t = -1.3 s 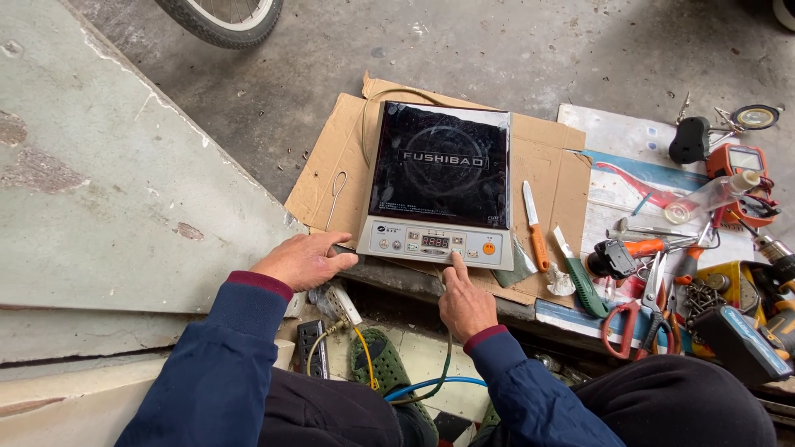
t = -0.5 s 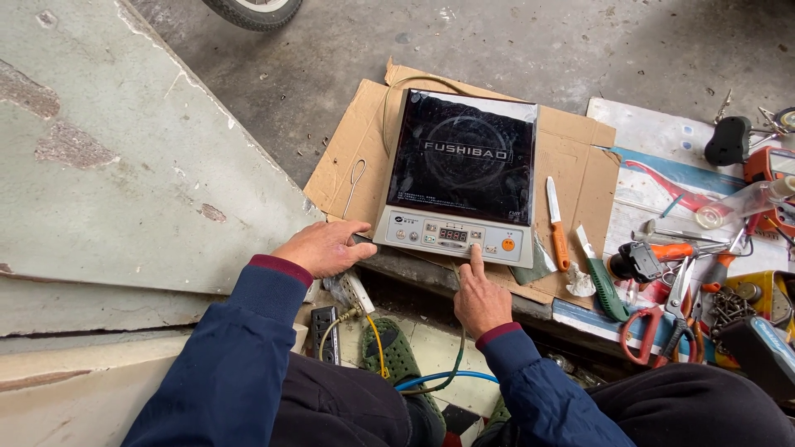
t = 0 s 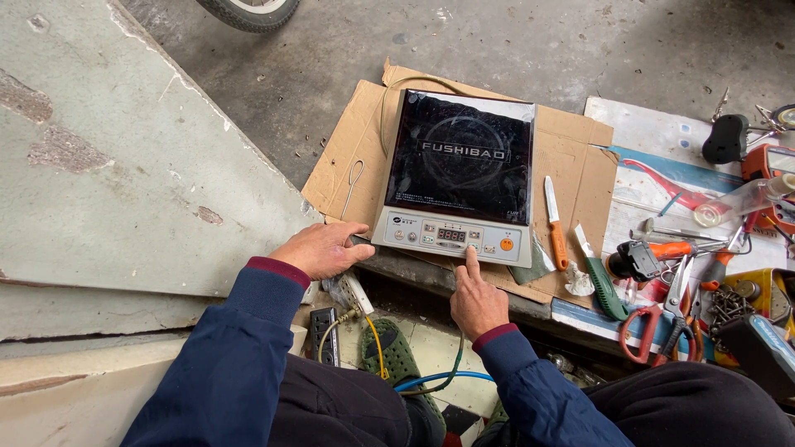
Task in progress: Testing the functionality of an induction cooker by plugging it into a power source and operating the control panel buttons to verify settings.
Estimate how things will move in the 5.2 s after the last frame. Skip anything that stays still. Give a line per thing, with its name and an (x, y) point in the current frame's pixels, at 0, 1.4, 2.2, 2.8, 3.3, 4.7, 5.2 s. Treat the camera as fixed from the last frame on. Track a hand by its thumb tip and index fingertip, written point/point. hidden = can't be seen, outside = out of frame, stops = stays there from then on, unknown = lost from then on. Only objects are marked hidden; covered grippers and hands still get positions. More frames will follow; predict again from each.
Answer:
right hand: (460, 296)/(463, 286) (461, 291)/(465, 287) (458, 297)/(463, 289) (442, 295)/(443, 282) (438, 299)/(440, 287) (438, 297)/(440, 280) (439, 297)/(440, 279)

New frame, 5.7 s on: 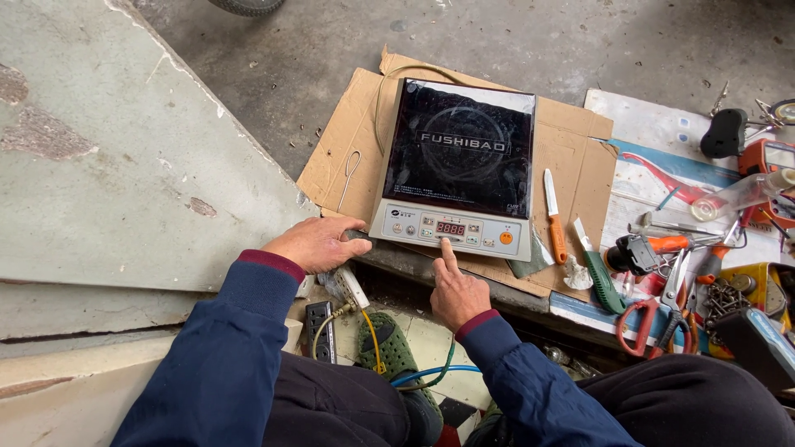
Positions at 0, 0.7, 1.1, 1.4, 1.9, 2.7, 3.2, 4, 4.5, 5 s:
right hand: (442, 295)/(441, 277) (485, 294)/(492, 281) (475, 298)/(482, 288) (470, 296)/(476, 287) (465, 294)/(469, 288) (463, 299)/(470, 294) (460, 300)/(468, 294) (461, 300)/(467, 295) (462, 301)/(467, 295) (445, 281)/(438, 275)

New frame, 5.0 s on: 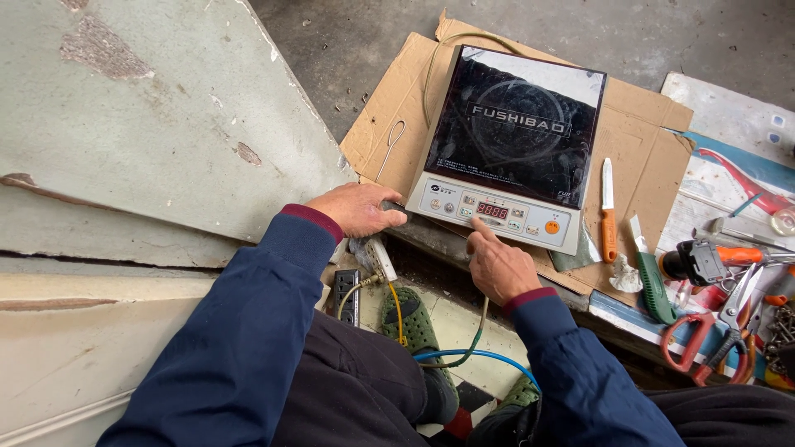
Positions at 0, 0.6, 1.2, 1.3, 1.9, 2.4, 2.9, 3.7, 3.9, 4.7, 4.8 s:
left hand: (404, 217)/(400, 201) (406, 217)/(401, 200) (405, 219)/(400, 204) (406, 219)/(400, 203) (406, 220)/(399, 203) (407, 218)/(401, 202) (397, 218)/(395, 202) (396, 220)/(392, 206) (396, 220)/(391, 206) (443, 164)/(427, 202) (455, 183)/(461, 177)
right hand: (479, 262)/(473, 255) (498, 279)/(499, 274) (493, 281)/(498, 272) (493, 280)/(499, 271) (513, 283)/(515, 275) (525, 280)/(532, 274) (517, 273)/(522, 274) (508, 275)/(518, 273) (509, 275)/(518, 275) (504, 280)/(514, 281) (507, 282)/(514, 282)

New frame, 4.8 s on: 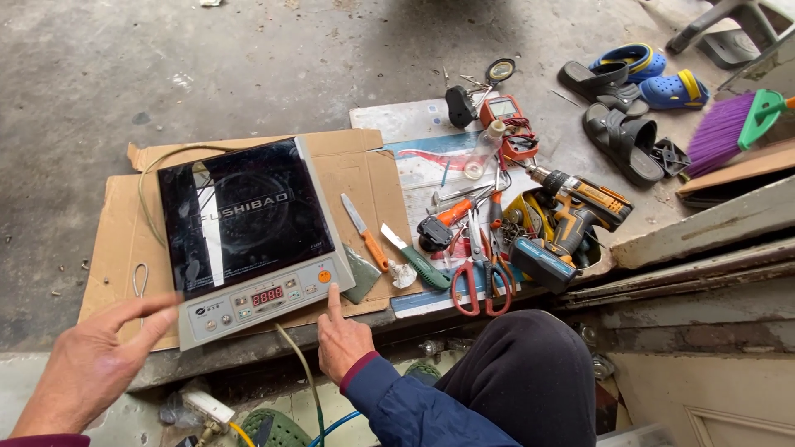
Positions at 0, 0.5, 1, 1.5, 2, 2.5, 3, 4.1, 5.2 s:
left hand: (169, 319)/(182, 305) (205, 345)/(207, 323) (207, 354)/(203, 331) (177, 368)/(178, 344) (175, 365)/(177, 342) (174, 365)/(175, 342) (175, 363)/(176, 342) stops
right hand: (326, 340)/(331, 336) (326, 347)/(330, 338) (327, 344)/(326, 333) (328, 327)/(328, 312) (321, 326)/(328, 316) (321, 326)/(328, 317) (320, 335)/(327, 324) (318, 346)/(323, 333) (318, 346)/(325, 334)

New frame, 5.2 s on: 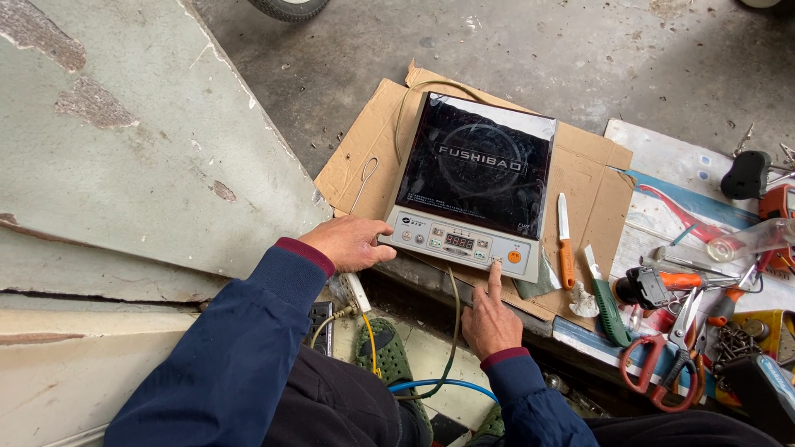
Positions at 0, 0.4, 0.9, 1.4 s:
right hand: (465, 311)/(475, 305) (466, 312)/(476, 305) (466, 312)/(475, 305) (486, 294)/(495, 281)

